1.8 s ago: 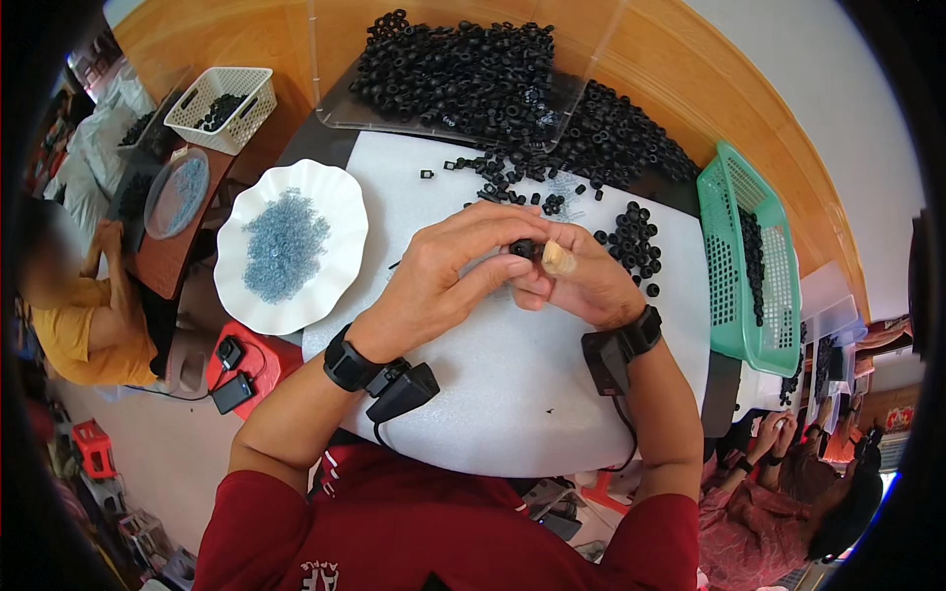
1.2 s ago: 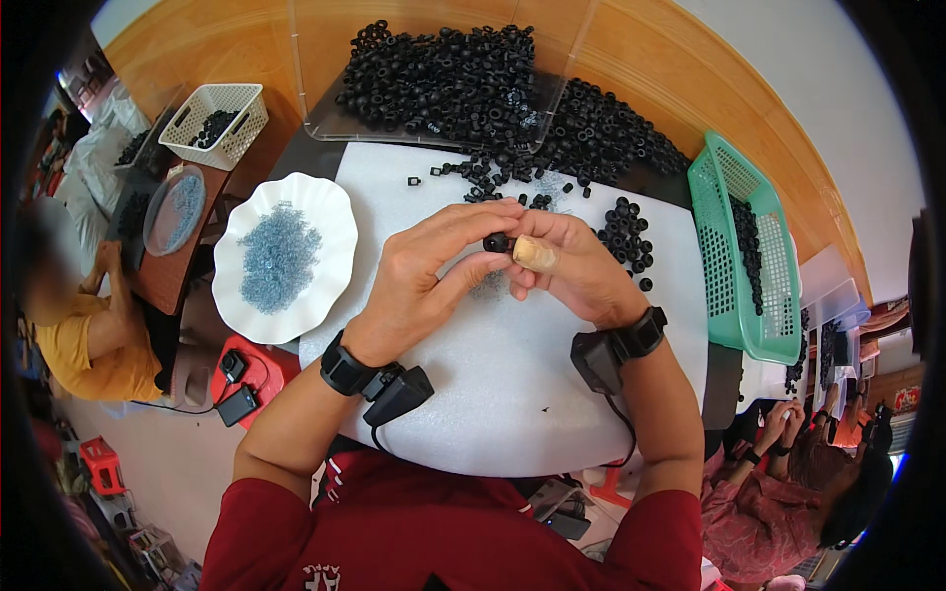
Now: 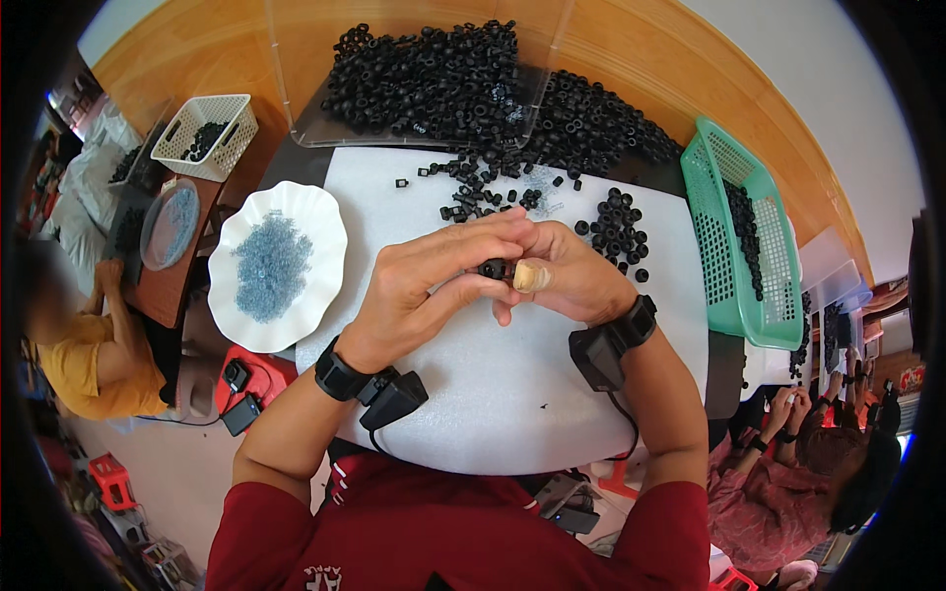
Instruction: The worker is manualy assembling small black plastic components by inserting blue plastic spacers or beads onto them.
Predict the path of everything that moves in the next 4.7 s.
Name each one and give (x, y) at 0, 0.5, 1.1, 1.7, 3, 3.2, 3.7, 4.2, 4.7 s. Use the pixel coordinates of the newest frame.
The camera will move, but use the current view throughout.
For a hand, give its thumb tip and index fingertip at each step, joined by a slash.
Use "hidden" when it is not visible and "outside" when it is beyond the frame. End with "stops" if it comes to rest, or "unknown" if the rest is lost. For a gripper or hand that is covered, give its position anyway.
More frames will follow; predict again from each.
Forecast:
small black plastic insert: (510, 270) hidden hidden (560, 218) hidden hidden hidden hidden hidden
black plastic ring: hidden hidden hidden hidden (443, 194) (460, 208) (454, 205) (443, 197) (441, 196)
left hand: (500, 288)/(515, 252) (498, 286)/(519, 241) (459, 228)/(462, 171) (470, 240)/(483, 202) (439, 205)/(439, 177) (456, 221)/(460, 191) (453, 217)/(457, 188) (445, 211)/(449, 184) (443, 207)/(444, 181)
right hand: (525, 274)/(479, 268) (506, 268)/(471, 255) (684, 151)/(673, 147) (570, 231)/(559, 203) (537, 270)/(537, 263) (535, 273)/(535, 267) (524, 284)/(519, 275) (527, 305)/(530, 297) (528, 291)/(523, 283)

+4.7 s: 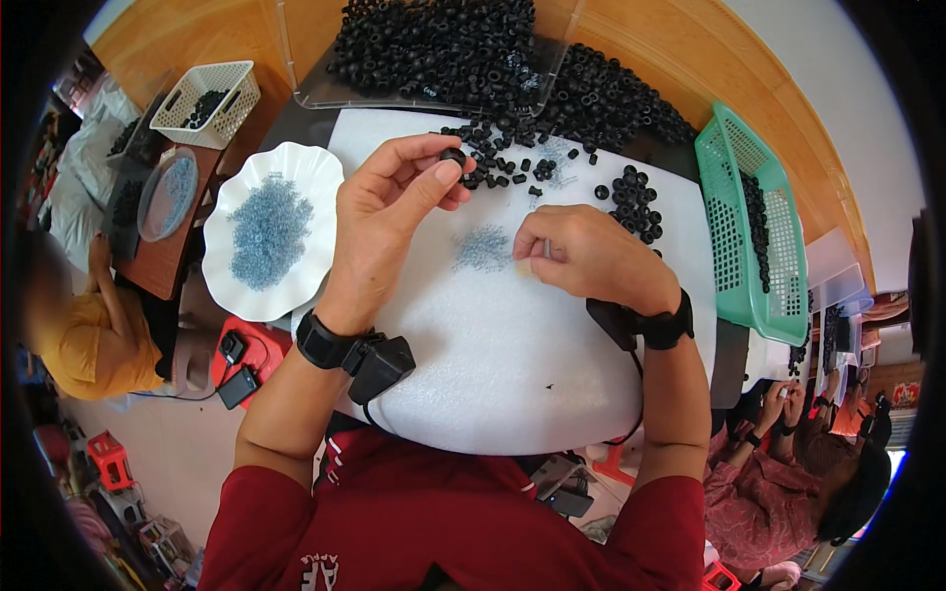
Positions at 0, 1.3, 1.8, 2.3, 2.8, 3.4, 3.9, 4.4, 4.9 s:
black plastic ring: (452, 158) (492, 196) (414, 133) (434, 146) (454, 159) (479, 180) (494, 200) (497, 204) (499, 207)
small black plastic insert: hidden hidden hidden (542, 172) (543, 185) (543, 201) (536, 189) (516, 188) (521, 195)
left hand: (454, 169)/(456, 143) (486, 204)/(495, 184) (407, 141)/(419, 122) unknown
right hand: (538, 264)/(533, 255) (528, 216)/(507, 182) (552, 191)/(539, 168) (564, 183)/(559, 173) (541, 197)/(541, 191) (559, 208)/(552, 197) (549, 200)/(539, 175) (531, 196)/(520, 179) (536, 201)/(527, 180)

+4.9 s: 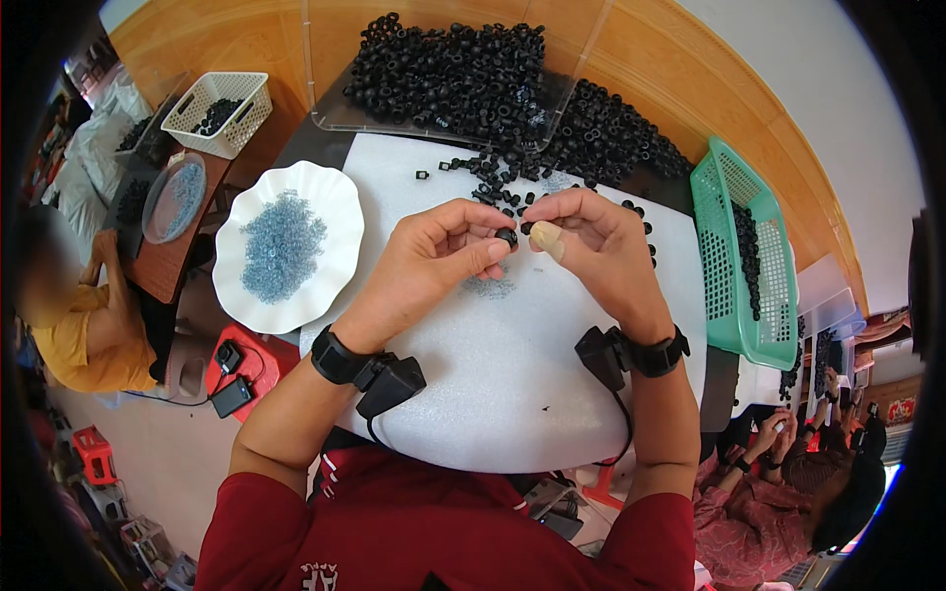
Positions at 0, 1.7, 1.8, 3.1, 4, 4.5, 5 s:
black plastic ring: (506, 238) (503, 250) (503, 250) (509, 236) (523, 264) (523, 265) (525, 272)
small black plastic insert: (526, 228) (517, 247) (517, 247) (526, 230) (537, 264) (538, 269) (540, 275)
left hand: (503, 248)/(512, 226) (501, 255)/(514, 238) (502, 255)/(514, 239) (507, 253)/(516, 221) (519, 280)/(531, 254) (519, 283)/(533, 257) (518, 289)/(541, 261)
right hand: (540, 234)/(533, 213) (523, 245)/(507, 249) (522, 245)/(504, 252) (543, 227)/(530, 228) (547, 264)/(548, 262) (545, 269)/(545, 268) (540, 276)/(520, 280)

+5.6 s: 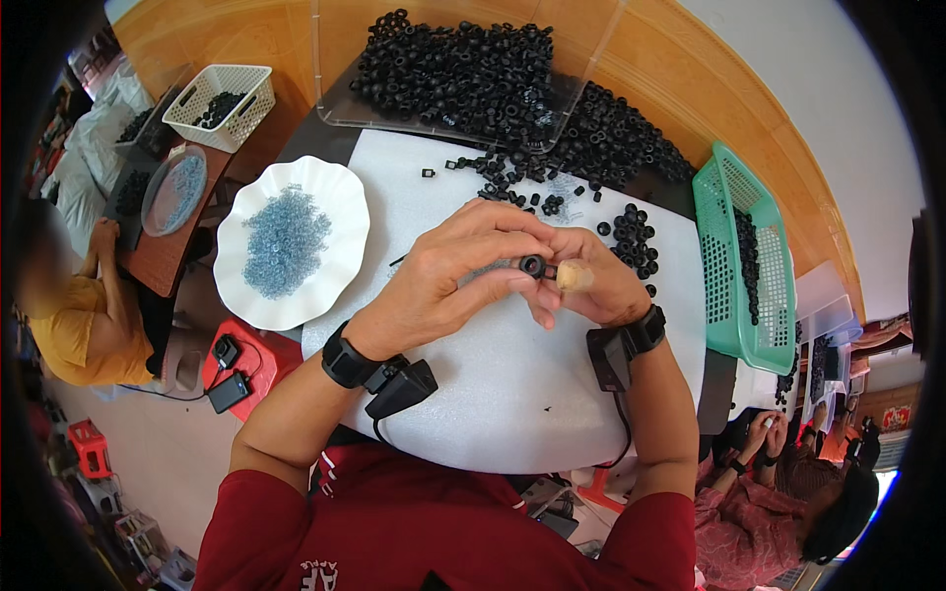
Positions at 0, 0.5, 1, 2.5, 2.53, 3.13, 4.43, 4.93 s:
black plastic ring: (532, 266) (527, 263) (523, 257) (522, 249) (522, 249) (514, 226) (511, 236) (506, 236)
small black plastic insert: (550, 270) (541, 271) (538, 265) (535, 254) (536, 254) hidden hidden hidden
left hand: (523, 286)/(548, 255) (521, 282)/(544, 251) (521, 277)/(542, 245) (513, 259)/(536, 222) (514, 261)/(538, 224) (507, 239)/(526, 202) (507, 249)/(516, 218) (504, 250)/(515, 216)
right hand: (561, 272)/(520, 268) (552, 274)/(517, 266) (554, 265)/(505, 253) (546, 243)/(512, 255) (548, 246)/(514, 259) (536, 234)/(531, 229) (530, 248)/(536, 244) (530, 248)/(531, 243)

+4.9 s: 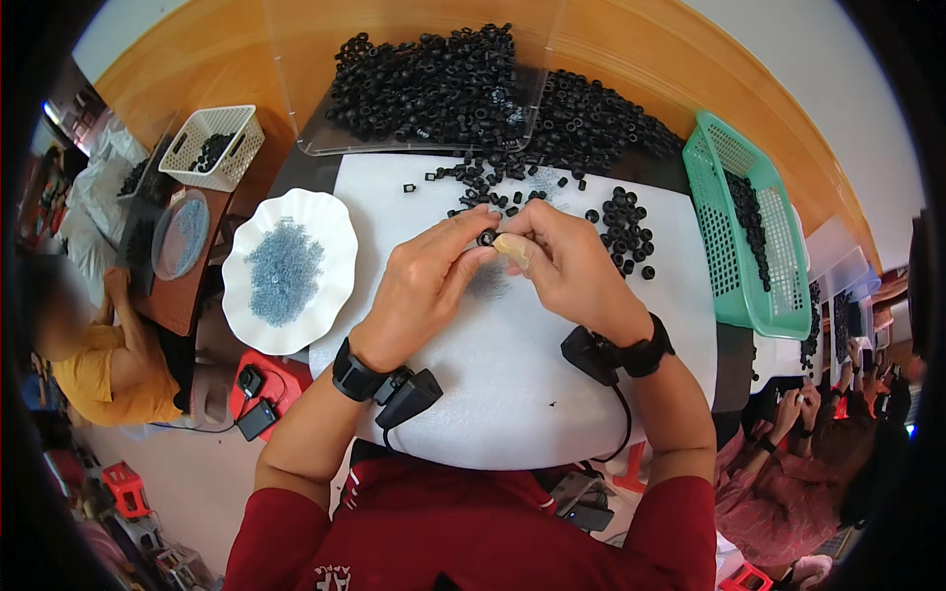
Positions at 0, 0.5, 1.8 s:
right hand: (512, 247)/(513, 242) (514, 222)/(501, 246) (497, 252)/(486, 229)

